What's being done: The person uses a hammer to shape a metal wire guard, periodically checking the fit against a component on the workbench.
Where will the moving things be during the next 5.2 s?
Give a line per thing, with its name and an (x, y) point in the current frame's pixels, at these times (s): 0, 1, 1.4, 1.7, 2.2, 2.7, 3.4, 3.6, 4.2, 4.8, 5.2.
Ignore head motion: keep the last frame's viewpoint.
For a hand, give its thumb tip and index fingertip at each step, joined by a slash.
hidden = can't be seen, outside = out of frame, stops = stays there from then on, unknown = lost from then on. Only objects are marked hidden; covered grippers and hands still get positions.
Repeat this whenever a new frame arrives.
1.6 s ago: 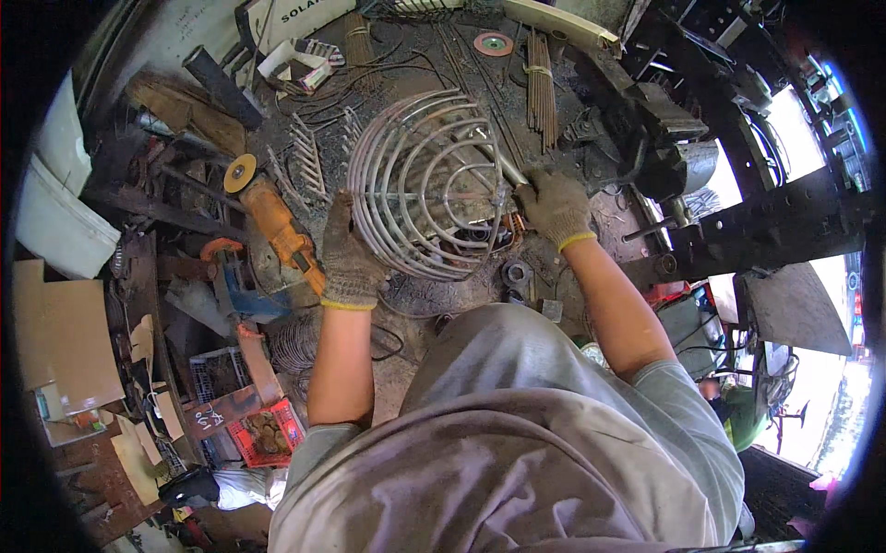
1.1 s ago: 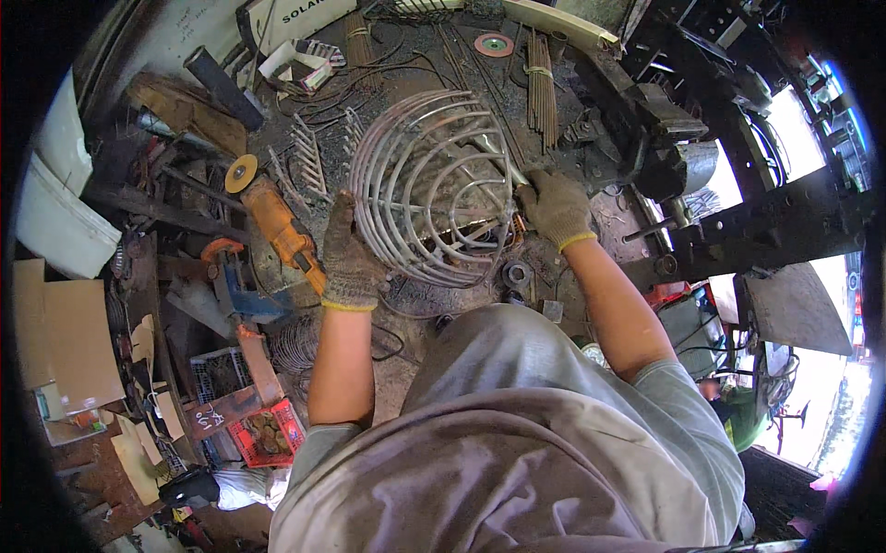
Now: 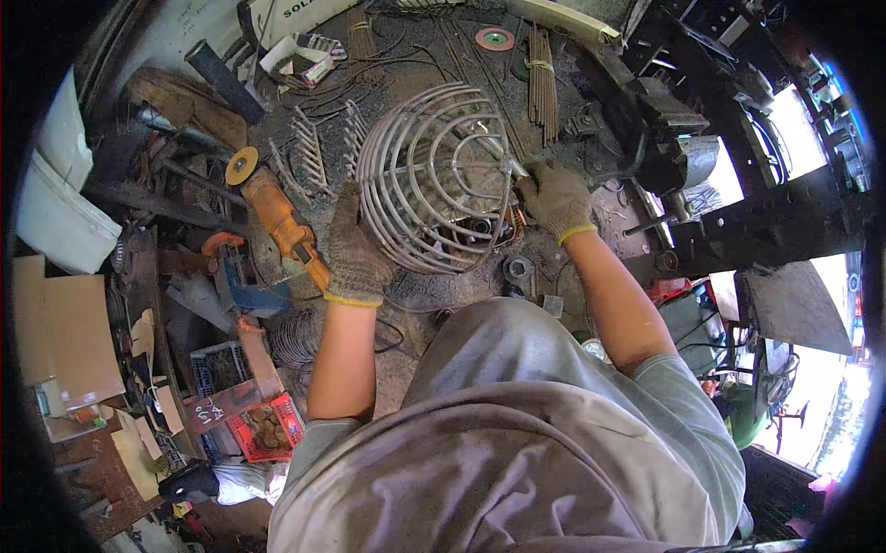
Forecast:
domed metal wire guard: (435, 178) (436, 176) (434, 183) (418, 192) (446, 184) (445, 157) (441, 147) (433, 162) (236, 319) (275, 219) (380, 181)
left hand: (348, 187)/(377, 170) (347, 172)/(372, 164) (346, 187)/(364, 177) (324, 216)/(336, 199) (368, 196)/(371, 178) (376, 175)/(375, 167) (380, 217)/(355, 201) (385, 246)/(349, 226) (213, 401)/(213, 363) (205, 267)/(222, 241) (292, 180)/(319, 167)
right hand: (523, 181)/(534, 169) (525, 183)/(534, 173) (523, 183)/(534, 172) (523, 184)/(533, 169) (513, 154)/(502, 151) (520, 127)/(491, 140) (524, 116)/(493, 133) (521, 125)/(489, 140) (470, 173)/(454, 183) (464, 263)/(469, 249) (513, 288)/(514, 280)

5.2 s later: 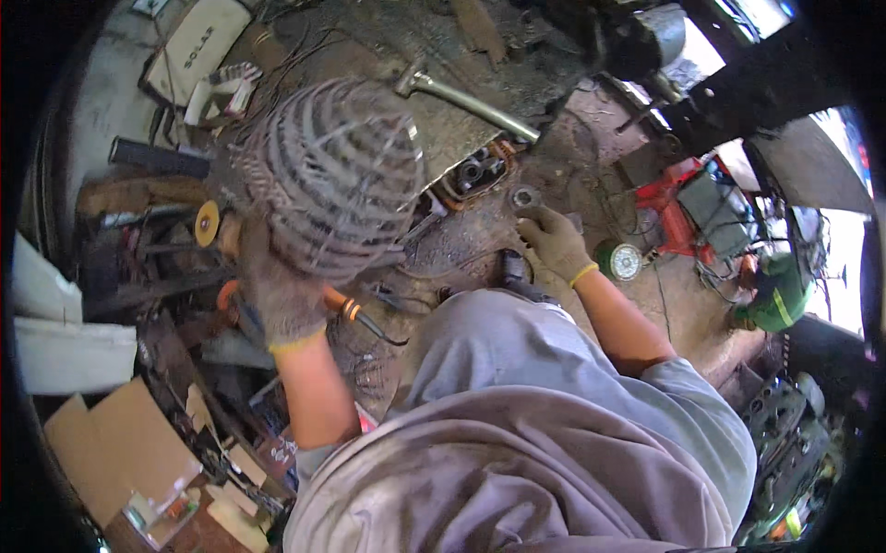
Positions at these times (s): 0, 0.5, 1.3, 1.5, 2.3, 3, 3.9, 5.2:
domed metal wire guard: (336, 177) (388, 137) (364, 120) (358, 115) (358, 115) (358, 115) (358, 115) (370, 153)
welding electrode holder with cable: hidden hidden (362, 306) (362, 306) (373, 294) (356, 330) (557, 300) (568, 216)
left hand: (248, 220)/(271, 192) (327, 128)/(334, 129) (388, 388)/(387, 384) (412, 385)/(415, 386) (383, 295)/(386, 299) (377, 318)/(383, 315) (566, 368)/(542, 336) (295, 152)/(321, 144)
right hand: (521, 226)/(520, 217) (521, 224)/(520, 220) (371, 387)/(376, 362) (315, 370)/(337, 329) (354, 254)/(322, 224) (362, 272)/(336, 244) (505, 354)/(519, 307) (550, 262)/(543, 231)

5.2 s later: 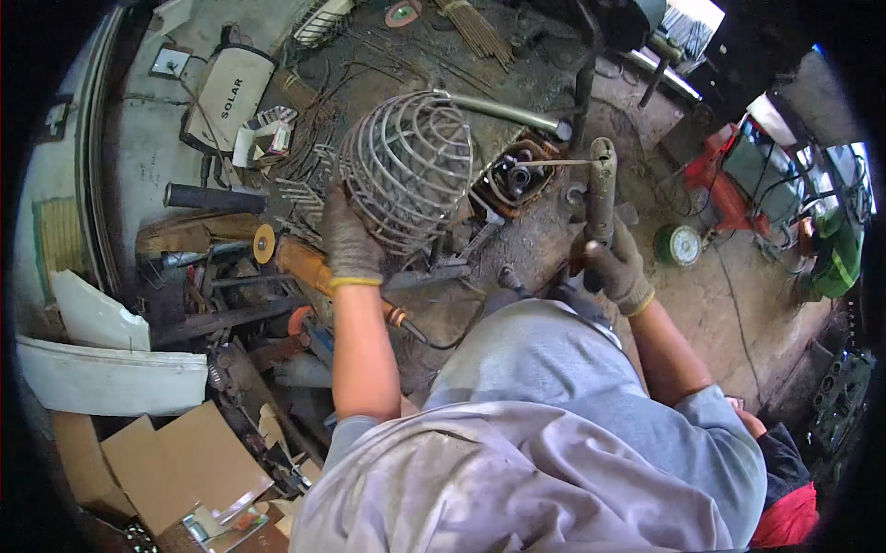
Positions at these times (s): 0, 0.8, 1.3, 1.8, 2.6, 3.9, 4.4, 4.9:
domed metal wire guard: (407, 169) (420, 173) (411, 177) (414, 176) (418, 184) (430, 184) stops
steel-handled hammer: (498, 111) (498, 111) (498, 111) (498, 111) (498, 111) (498, 111) (498, 111) (472, 101)
welding electrode holder with cable: (601, 196) (540, 241) (541, 241) (563, 225) (622, 186) (653, 28) (663, 46) (663, 46)
left hand: (338, 176)/(361, 167) (354, 156)/(360, 165) (344, 176)/(345, 180) (341, 175)/(350, 177) (350, 176)/(347, 182) (363, 170)/(364, 175) stops
right hand: (591, 245)/(583, 217) (523, 280)/(528, 243) (525, 272)/(527, 246) (534, 258)/(548, 226) (599, 229)/(606, 204) (632, 76)/(658, 60) (492, 229)/(474, 194) (486, 117)/(492, 99)

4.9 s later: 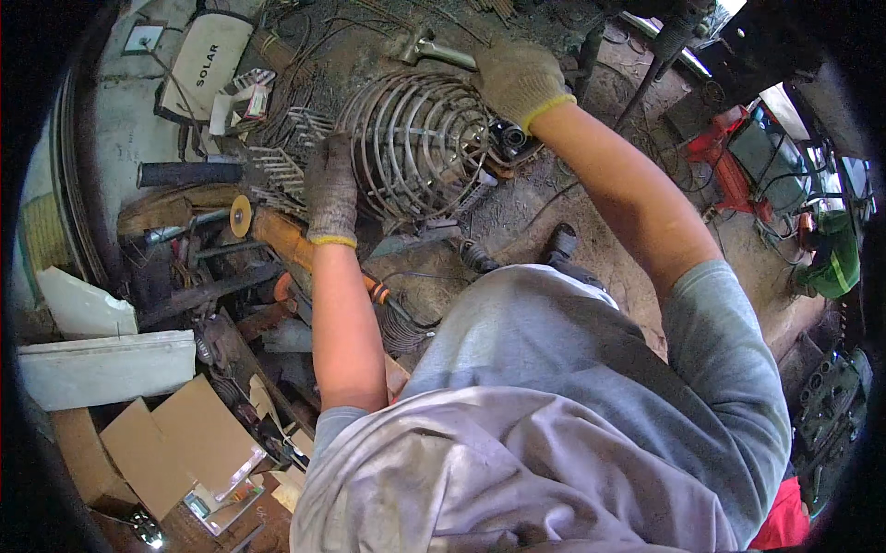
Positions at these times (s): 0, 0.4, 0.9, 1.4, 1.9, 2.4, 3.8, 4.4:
domed metal wire guard: (414, 145) (414, 145) (392, 144) (408, 172) (403, 233) (344, 218) (374, 184) (340, 190)
steel-handled hammer: (464, 59) (460, 58) (561, 132) (531, 102) (530, 145) (566, 175) (504, 143) (524, 137)
left hand: (335, 134)/(340, 140) (336, 130)/(342, 139) (314, 149)/(349, 133) (315, 196)/(349, 172) (294, 225)/(280, 204) (255, 205)/(245, 168) (301, 192)/(274, 176) (270, 204)/(250, 181)
right hand: (480, 77)/(486, 58) (485, 80)/(499, 69) (538, 176)/(541, 155) (484, 150)/(489, 118) (501, 116)/(476, 129) (562, 214)/(567, 167) (515, 187)/(521, 145) (521, 191)/(533, 155)

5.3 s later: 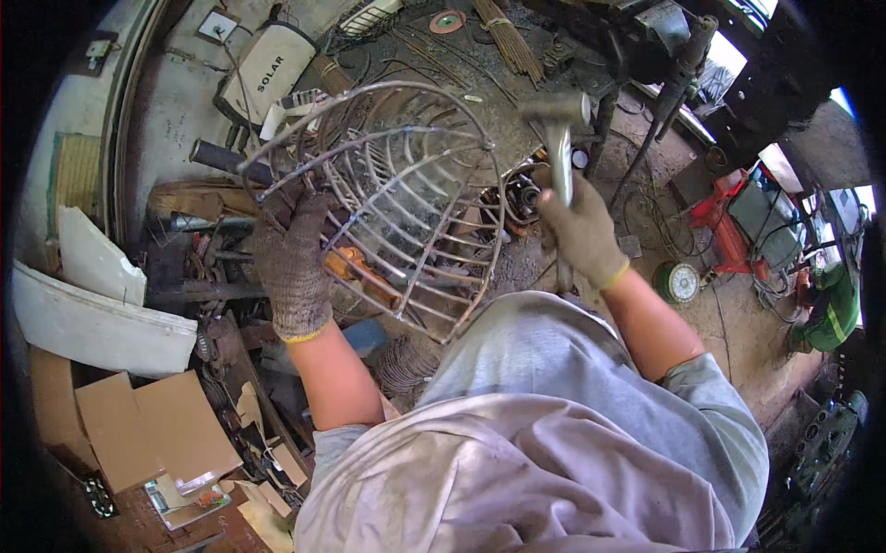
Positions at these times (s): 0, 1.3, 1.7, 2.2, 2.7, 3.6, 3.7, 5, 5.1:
domed metal wire guard: (385, 205) (429, 159) (451, 156) (430, 163) (431, 176) (447, 181) stops
steel-handled hammer: (561, 159) (592, 145) (577, 142) (574, 138) (513, 135) (525, 151) stops
left hand: (321, 200)/(311, 182) (338, 170)/(367, 150) (364, 151)/(392, 142) (353, 141)/(384, 139) (357, 137)/(385, 144) (384, 134)/(387, 142) stops
right hand: (537, 198)/(544, 184) (552, 174)/(536, 149) (533, 188)/(523, 167) (549, 165)/(548, 158) (514, 153)/(511, 133) (480, 200)/(485, 200) (481, 199)/(487, 197) (481, 195)/(487, 196) (482, 204)/(483, 194)

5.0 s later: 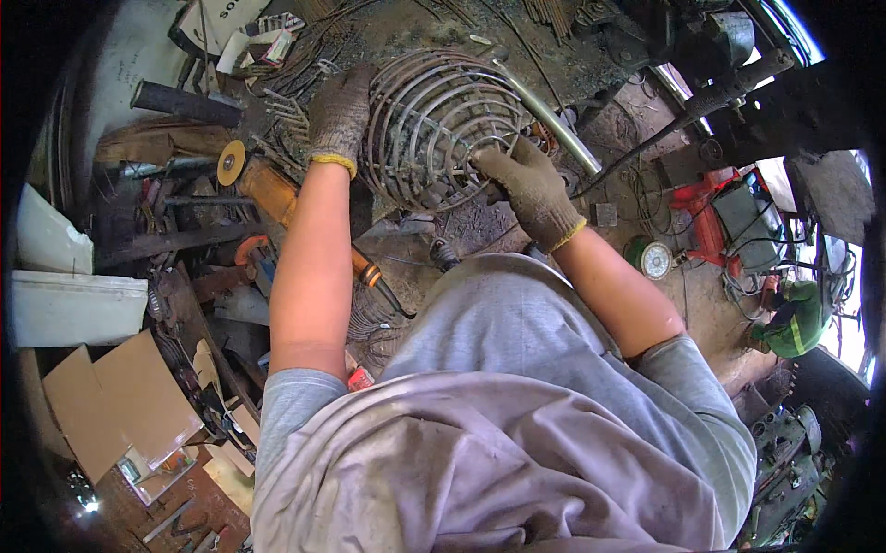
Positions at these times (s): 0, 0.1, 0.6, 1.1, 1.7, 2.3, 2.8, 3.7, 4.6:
domed metal wire guard: (440, 131) (440, 132) (436, 129) (437, 130) (425, 122) (198, 225) (234, 254) (243, 270) (418, 133)
steel-handled hammer: (543, 112) (543, 112) (543, 112) (543, 112) (543, 112) (495, 73) (510, 85) (532, 104) (532, 104)
thin bent metal rod: hidden hidden hidden hidden hidden hidden hidden outside (524, 193)
left hand: (368, 68)/(359, 77) (367, 69)/(358, 76) (359, 66)/(359, 73) (373, 63)/(361, 85) (360, 86)/(354, 87) (156, 289)/(173, 255) (198, 311)/(207, 282) (209, 332)/(220, 301) (351, 108)/(362, 115)
right hand: (481, 157)/(484, 156) (483, 169)/(480, 154) (474, 179)/(454, 179) (478, 181)/(463, 183) (526, 167)/(520, 169) (501, 79)/(509, 68) (445, 75)/(460, 68) outside (571, 240)/(562, 227)

